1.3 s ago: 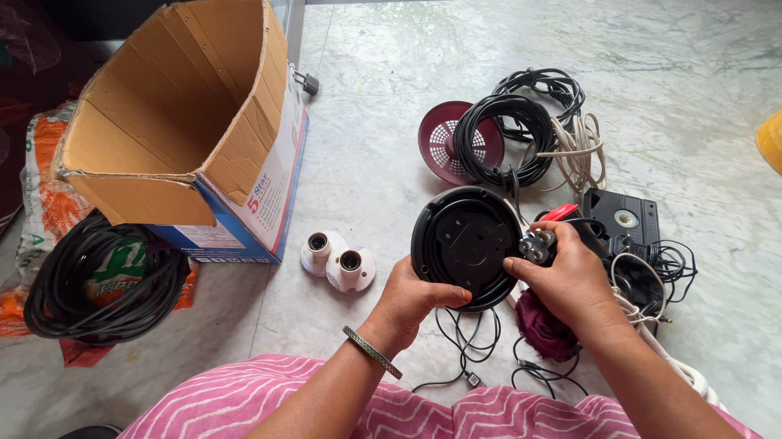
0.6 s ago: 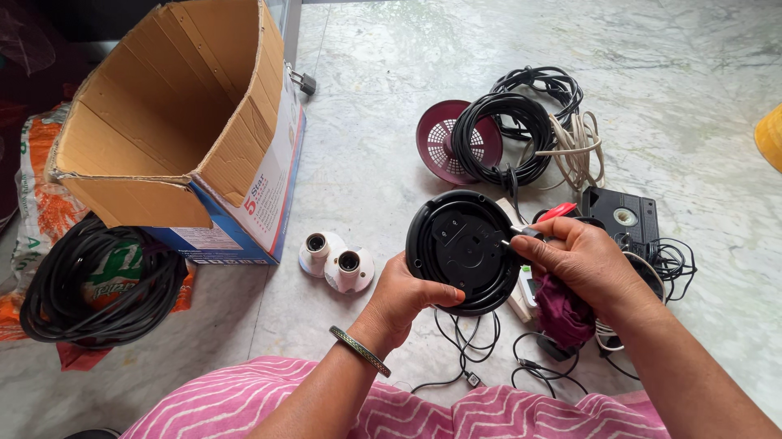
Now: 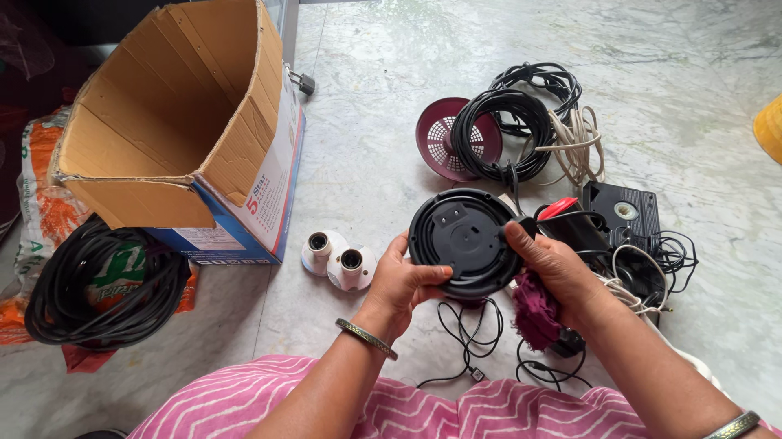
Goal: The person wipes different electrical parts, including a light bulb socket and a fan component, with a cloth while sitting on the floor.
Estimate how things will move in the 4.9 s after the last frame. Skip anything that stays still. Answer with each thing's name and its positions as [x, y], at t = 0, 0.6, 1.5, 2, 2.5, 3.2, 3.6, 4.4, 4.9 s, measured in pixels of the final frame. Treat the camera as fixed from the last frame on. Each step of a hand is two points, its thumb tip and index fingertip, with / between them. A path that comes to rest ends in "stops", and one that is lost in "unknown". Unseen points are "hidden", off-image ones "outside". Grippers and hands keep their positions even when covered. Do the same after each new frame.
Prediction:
round black kettle base with plug: [466, 243] [457, 228] [351, 167] [353, 167] [340, 172] stops
maroon wiping cloth: [535, 312] [524, 317] [459, 277] [447, 266] [452, 219] [483, 164] [514, 220] [538, 292] [486, 296]
thin black USB cable: [470, 334] [470, 334] [470, 334] [470, 334] [470, 334] [470, 334] [470, 334] [470, 334] [450, 314]
left hand: [453, 275]/[443, 239] [441, 281]/[401, 206] [353, 185]/[340, 181] [352, 180]/[341, 178] [393, 166]/[388, 143] [414, 189]/[428, 187] [443, 249]/[454, 239] [428, 355]/[459, 335] [446, 264]/[447, 262]
right hand: [511, 226]/[493, 252] [490, 260]/[500, 246] [467, 202]/[445, 212] [449, 196]/[431, 206] [479, 175]/[469, 175] [526, 279]/[516, 245] [743, 406]/[709, 285] [572, 302]/[558, 287] [519, 303]/[501, 282]

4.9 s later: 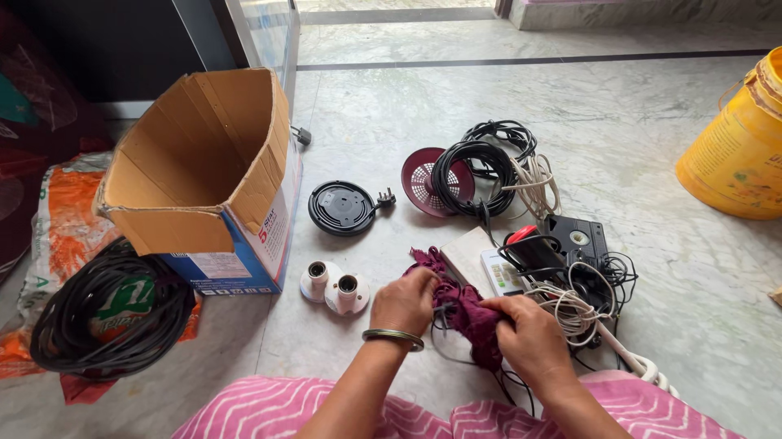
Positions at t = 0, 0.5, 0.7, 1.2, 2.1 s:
thin black USB cable: [442, 335] [447, 212] [395, 208] [433, 246] [383, 258]
left hand: [438, 287]/[439, 285] [404, 202]/[428, 192] [302, 163]/[328, 153] [380, 213]/[369, 163] [335, 235]/[351, 236]
right hand: [503, 318]/[487, 301] [431, 294]/[445, 226] [452, 274]/[437, 275] [581, 247]/[548, 262] [472, 261]/[462, 255]

